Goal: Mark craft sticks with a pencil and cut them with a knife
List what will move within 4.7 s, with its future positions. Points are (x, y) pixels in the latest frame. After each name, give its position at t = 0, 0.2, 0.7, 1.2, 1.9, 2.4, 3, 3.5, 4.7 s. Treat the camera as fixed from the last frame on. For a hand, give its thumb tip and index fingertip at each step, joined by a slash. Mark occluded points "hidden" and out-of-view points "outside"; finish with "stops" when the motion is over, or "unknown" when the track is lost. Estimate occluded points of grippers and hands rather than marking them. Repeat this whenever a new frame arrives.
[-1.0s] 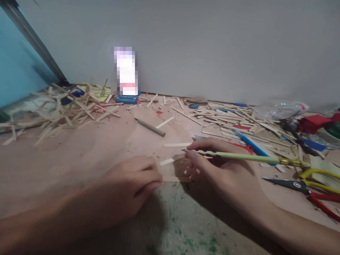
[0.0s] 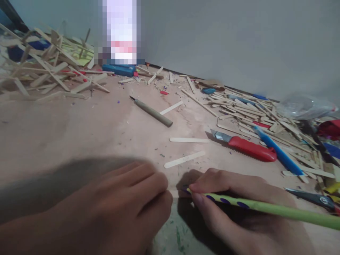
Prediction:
green pencil with purple spots: (271, 209) (267, 211) (252, 210) (253, 211) (255, 213) (252, 206) (248, 208) (250, 208) (264, 196)
wooden craft stick: (176, 193) (176, 193) (177, 192) (178, 192) (179, 193) (180, 192) (183, 192) (184, 193) (177, 192)
left hand: (156, 206)/(163, 216) (157, 203)/(160, 224) (165, 209)/(159, 228) unknown
right hand: (190, 189)/(189, 203) (192, 193)/(192, 208) (190, 194)/(192, 213) (188, 194)/(191, 212) (192, 193)/(191, 212) (188, 192)/(188, 205) (189, 192)/(189, 209) (185, 197)/(193, 211) (192, 186)/(201, 197)

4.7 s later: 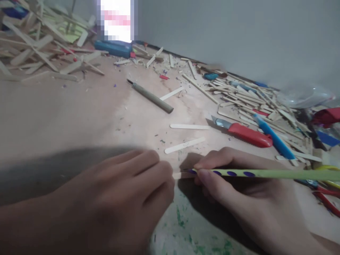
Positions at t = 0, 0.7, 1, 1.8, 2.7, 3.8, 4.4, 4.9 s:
green pencil with purple spots: (268, 174) (286, 202) (284, 207) (304, 181) (292, 174) (242, 179) (250, 180) (251, 180)
wooden craft stick: (178, 175) (181, 173) (181, 169) (188, 177) (183, 170) (175, 173) stops
left hand: (165, 187)/(169, 201) (172, 181)/(166, 183) (162, 171)/(163, 178) (165, 165)/(178, 187) (162, 161)/(174, 167) (159, 166)/(157, 193) (158, 169)/(159, 191) (156, 168)/(157, 191)
right hand: (195, 167)/(203, 178) (199, 155)/(184, 158) (194, 165)/(182, 162) (198, 191)/(210, 176) (219, 138)/(216, 123) (177, 184)/(186, 182) (178, 181)/(187, 182) (178, 185)/(188, 182)

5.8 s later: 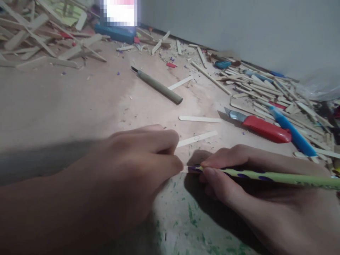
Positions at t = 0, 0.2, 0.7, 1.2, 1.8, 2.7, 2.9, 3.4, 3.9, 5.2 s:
green pencil with purple spots: (279, 178) (278, 178) (278, 178) (282, 175) (282, 175) (282, 175) (283, 175) (284, 172) (281, 177) hidden
left hand: (165, 161)/(165, 185) (164, 162)/(162, 187) (164, 163)/(163, 186) (163, 161)/(162, 186) (162, 160)/(164, 186) (160, 162)/(162, 187) (160, 162)/(163, 186) (162, 164)/(164, 185) (164, 164)/(162, 186) (157, 163)/(166, 184)
right hand: (198, 168)/(203, 179) (199, 168)/(203, 179) (202, 167)/(207, 180) (198, 172)/(211, 179) (197, 177)/(211, 185) (199, 168)/(211, 182) (197, 174)/(210, 184) (202, 168)/(213, 183) (202, 171)/(209, 184) (211, 165)/(205, 176)

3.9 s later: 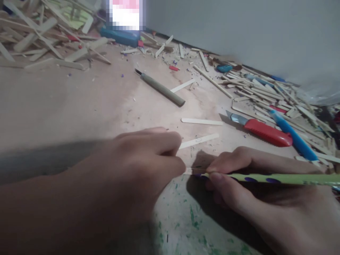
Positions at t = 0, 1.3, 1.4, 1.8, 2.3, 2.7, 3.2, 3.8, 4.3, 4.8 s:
wooden craft stick: (190, 171) (183, 168) (184, 165) (184, 167) (183, 171) stops
red utility knife: (262, 130) (262, 130) (262, 130) (262, 130) (265, 123) hidden hidden hidden hidden hidden
left hand: (166, 165)/(164, 187) (159, 163)/(169, 185) (164, 161)/(181, 181) unknown
right hand: (204, 172)/(212, 185) (214, 166)/(208, 177) (225, 180)/(207, 177) unknown

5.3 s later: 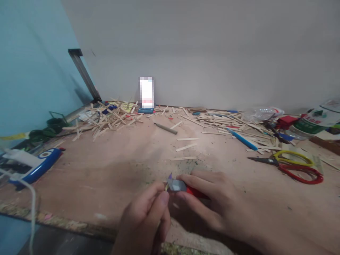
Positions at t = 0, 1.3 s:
right hand: (180, 191)/(185, 201) (182, 195)/(193, 209)

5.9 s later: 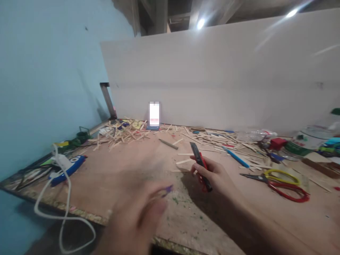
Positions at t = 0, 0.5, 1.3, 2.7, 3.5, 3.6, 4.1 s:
green pencil with purple spots: hidden (177, 166) (177, 171) (179, 178) (180, 182) (181, 182) (181, 187)
red utility knife: (201, 166) (211, 155) (201, 172) (207, 171) (206, 175) (207, 174) (216, 164)
right hand: (189, 160)/(188, 162) (201, 147)/(199, 151) (196, 172)/(193, 176) (200, 169)/(197, 176) (197, 171)/(200, 184) (196, 171)/(198, 181) (204, 162)/(211, 175)

